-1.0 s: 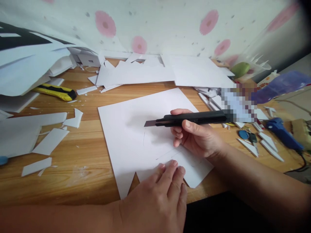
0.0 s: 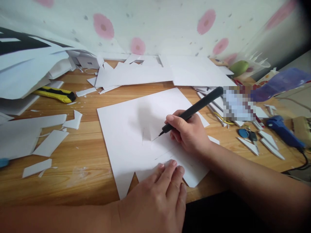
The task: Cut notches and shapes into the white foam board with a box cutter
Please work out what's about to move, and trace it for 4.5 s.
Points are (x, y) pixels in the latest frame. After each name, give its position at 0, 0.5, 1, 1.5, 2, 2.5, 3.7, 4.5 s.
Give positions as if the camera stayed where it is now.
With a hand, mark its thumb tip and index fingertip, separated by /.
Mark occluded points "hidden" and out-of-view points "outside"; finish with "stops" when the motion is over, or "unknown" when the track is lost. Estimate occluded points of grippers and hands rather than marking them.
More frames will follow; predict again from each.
right hand: (164, 114)/(170, 126) (157, 123)/(169, 129) (159, 121)/(169, 127) (160, 119)/(171, 127) (153, 125)/(170, 131) (153, 126)/(169, 132) (155, 125)/(172, 132) (156, 122)/(173, 130)

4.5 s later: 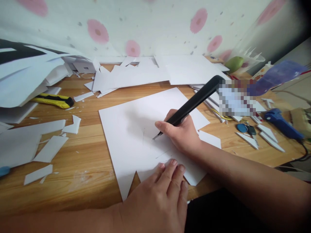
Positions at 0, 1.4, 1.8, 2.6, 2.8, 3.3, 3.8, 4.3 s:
black box cutter: (191, 106) (189, 104) (191, 106) (186, 108) (195, 109) (202, 115) (204, 128) (203, 124)
left hand: (182, 196)/(185, 183) (183, 198)/(186, 183) (183, 198)/(185, 184) (184, 199)/(184, 182) (185, 201)/(186, 182) (189, 205)/(191, 188) (190, 206)/(191, 191) (190, 207)/(191, 192)
right hand: (154, 122)/(171, 129) (152, 125)/(169, 131) (154, 123)/(170, 129) (147, 128)/(165, 132) (167, 116)/(173, 125) (174, 130)/(177, 126) (164, 132)/(169, 135) (163, 132)/(168, 135)

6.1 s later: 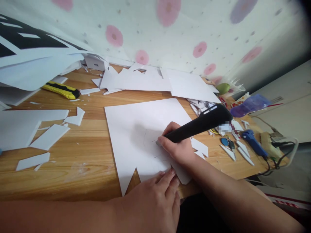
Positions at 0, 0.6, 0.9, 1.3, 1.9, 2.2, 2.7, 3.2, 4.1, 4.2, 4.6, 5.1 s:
black box cutter: (193, 128) (184, 115) (186, 115) (183, 113) (184, 113) (183, 113) (214, 134) (195, 128) (189, 126) (189, 127) (187, 122) (188, 122)
left hand: (178, 200)/(179, 187) (176, 202)/(178, 188) (177, 202)/(180, 188) (178, 203)/(179, 191) (178, 200)/(179, 187) (176, 203)/(178, 190) (177, 200)/(177, 192) (180, 208)/(184, 188) (179, 209)/(180, 192) (179, 208)/(180, 192) (177, 211)/(178, 193) (177, 209)/(178, 192)
right hand: (159, 137)/(166, 140) (158, 136)/(164, 136) (158, 133)/(164, 135) (156, 133)/(162, 135) (157, 133)/(162, 135) (157, 131)/(163, 133) (172, 140)/(181, 132) (162, 141)/(171, 142) (156, 143)/(168, 143) (155, 143)/(167, 143) (154, 140)/(166, 141) (158, 139)/(171, 141)

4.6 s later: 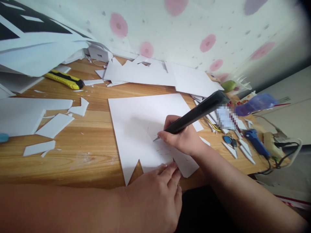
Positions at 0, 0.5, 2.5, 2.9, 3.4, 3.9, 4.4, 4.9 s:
black box cutter: (192, 116) (194, 116) (201, 121) (209, 122) (195, 125) stops
left hand: (178, 202)/(179, 186) (178, 200)/(179, 185) (172, 193)/(174, 189) (177, 197)/(177, 188) (175, 198)/(176, 187) (180, 199)/(180, 188) (168, 185)/(171, 168) (167, 186)/(171, 169)
right hand: (158, 133)/(170, 135) (162, 133)/(175, 135) (189, 128)/(177, 115) (184, 120)/(182, 125) (171, 123)/(176, 129) (168, 125)/(175, 131) stops

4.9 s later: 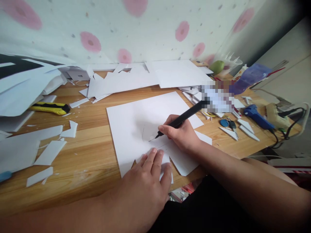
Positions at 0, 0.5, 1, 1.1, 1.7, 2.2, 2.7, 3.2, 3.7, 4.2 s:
right hand: (155, 127)/(165, 131) (158, 124)/(168, 129) (156, 124)/(168, 129) (157, 124)/(169, 128) (162, 117)/(171, 125) (155, 123)/(165, 129) (152, 129)/(166, 132) (156, 126)/(167, 129) (157, 124)/(165, 128) (153, 127)/(164, 130)

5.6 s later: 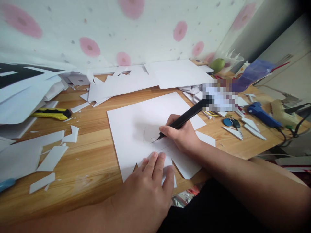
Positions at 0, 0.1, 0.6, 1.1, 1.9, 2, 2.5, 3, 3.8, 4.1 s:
black box cutter: (183, 120) (183, 120) (187, 117) (202, 137) (197, 164) (197, 164) (194, 165) (197, 187) (254, 139) (280, 145)
left hand: (171, 187)/(170, 169) (172, 188)/(170, 169) (168, 189)/(171, 170) (173, 203)/(176, 187) (177, 197)/(174, 191) (178, 198)/(175, 193) (177, 199)/(176, 187) (173, 200)/(174, 195) (174, 201)/(177, 192) (172, 183)/(171, 159)
right hand: (156, 128)/(168, 132) (158, 127)/(168, 131) (165, 118)/(174, 125) (175, 144)/(183, 145) (160, 150)/(160, 144) (161, 149)/(161, 144) (159, 151)/(161, 147) (160, 162)/(160, 160) (218, 125)/(224, 122) (237, 126)/(243, 122)

